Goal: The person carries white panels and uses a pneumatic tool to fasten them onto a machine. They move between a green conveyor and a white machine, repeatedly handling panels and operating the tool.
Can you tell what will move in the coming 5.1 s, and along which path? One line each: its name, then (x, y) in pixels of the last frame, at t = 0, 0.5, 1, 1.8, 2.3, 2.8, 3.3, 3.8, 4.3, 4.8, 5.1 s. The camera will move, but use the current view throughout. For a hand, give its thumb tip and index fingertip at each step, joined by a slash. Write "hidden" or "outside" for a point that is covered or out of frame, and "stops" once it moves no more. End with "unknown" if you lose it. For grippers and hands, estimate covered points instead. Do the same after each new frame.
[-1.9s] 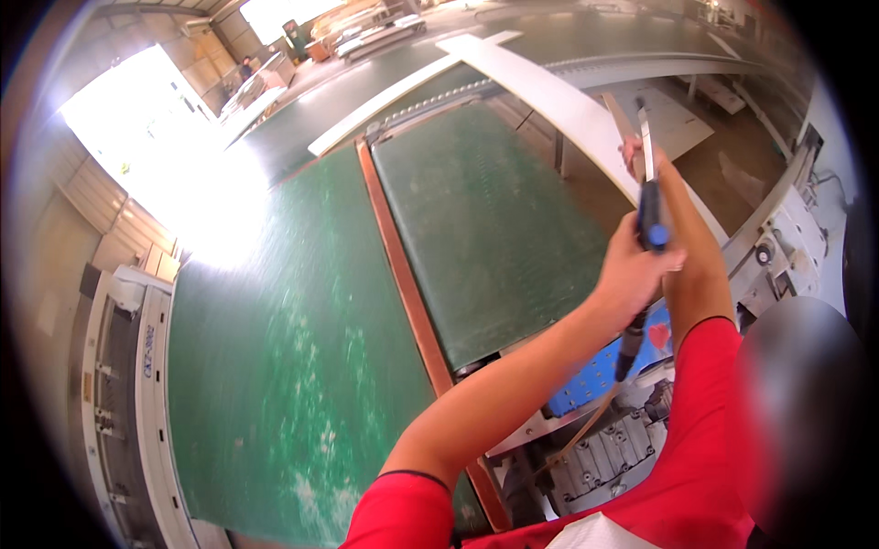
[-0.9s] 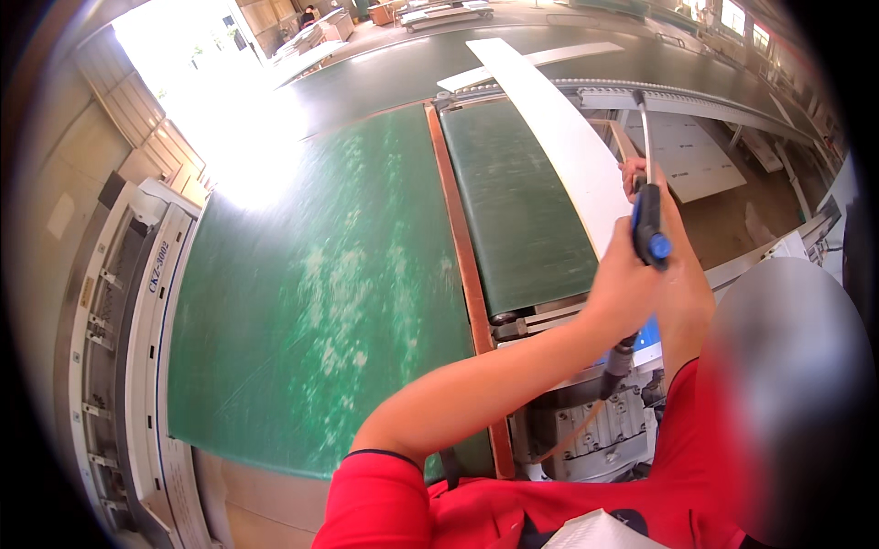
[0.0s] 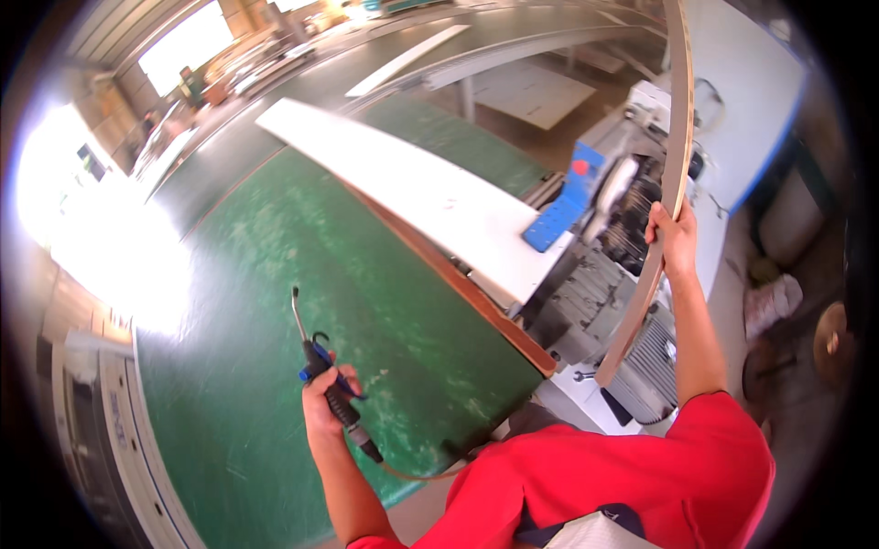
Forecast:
black and blue air blow gun: (325, 377) (427, 364) (330, 326) (406, 397) (482, 411) (480, 411) (488, 414) stops
long wooden stick: (672, 206) (728, 312) (679, 336) (679, 334) (673, 335) stops
long white panel: (419, 192) (419, 192) (315, 221) (311, 116) stops
left hand: (336, 370)/(336, 354) (440, 368)/(438, 360) (340, 309)/(337, 314) (420, 394)/(418, 396) (493, 431)/(479, 408) (492, 431)/(475, 406) (498, 430)/(483, 406) unknown
right hand: (657, 203)/(658, 200) (721, 305)/(720, 296) (678, 315)/(674, 316) (670, 337)/(680, 330) (663, 344)/(676, 336) (662, 343)/(675, 335) (664, 340)/(675, 333) (670, 336)/(671, 338) stops

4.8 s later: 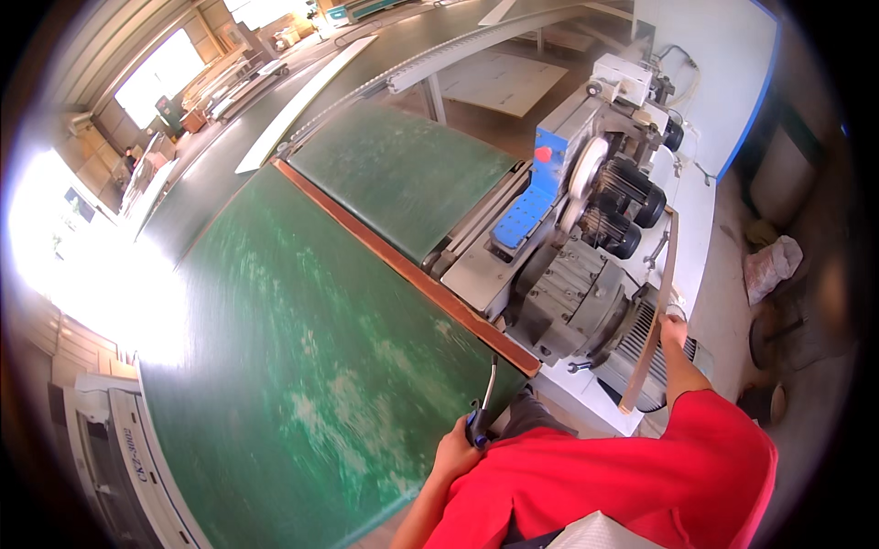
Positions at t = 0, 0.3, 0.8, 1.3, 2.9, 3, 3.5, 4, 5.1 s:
black and blue air blow gun: (477, 424) (476, 424) (475, 424) (476, 425) (485, 426) (484, 427) (387, 450) (462, 435) (575, 441)
long wooden stick: (661, 310) (663, 310) (661, 310) (662, 311) (665, 307) (664, 304) (666, 307) (666, 309) (655, 340)
left hand: (488, 440)/(470, 415) (488, 439)/(470, 413) (487, 439)/(467, 413) (485, 439)/(470, 415) (488, 443)/(477, 421) (488, 443)/(475, 421) (405, 452)/(398, 449) (482, 438)/(444, 415) outside
right hand: (663, 316)/(667, 318) (664, 316)/(667, 318) (664, 317)/(667, 318) (664, 317)/(667, 318) (667, 308)/(669, 309) (665, 306)/(667, 307) (668, 305)/(673, 309) (668, 310)/(674, 308) (565, 439)/(561, 443)

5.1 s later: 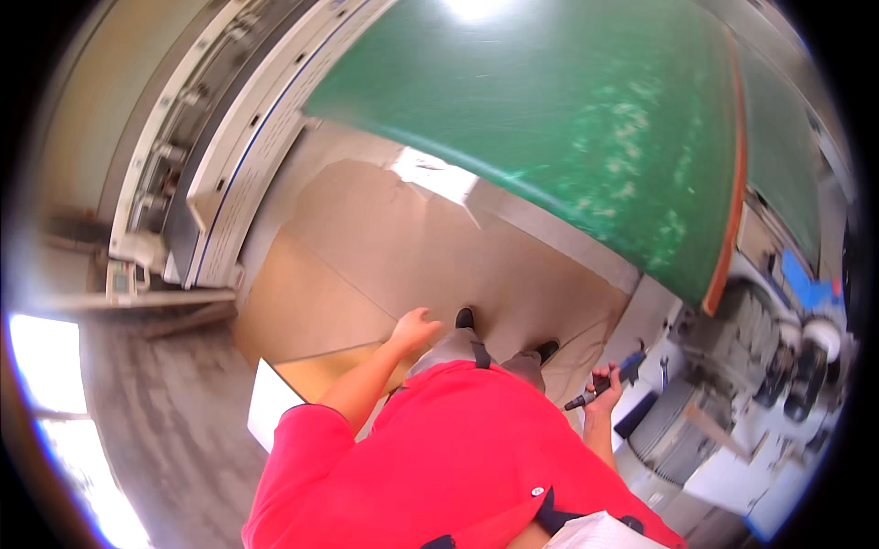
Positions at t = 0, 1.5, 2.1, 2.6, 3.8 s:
black and blue air blow gun: (615, 377) (314, 131) (356, 69) outside outside
left hand: (439, 325)/(427, 311) (281, 272)/(285, 275) (258, 146)/(261, 149) (309, 88)/(311, 93) outside
right hand: (619, 366)/(612, 363) (309, 136)/(310, 137) (359, 63)/(357, 70) outside outside

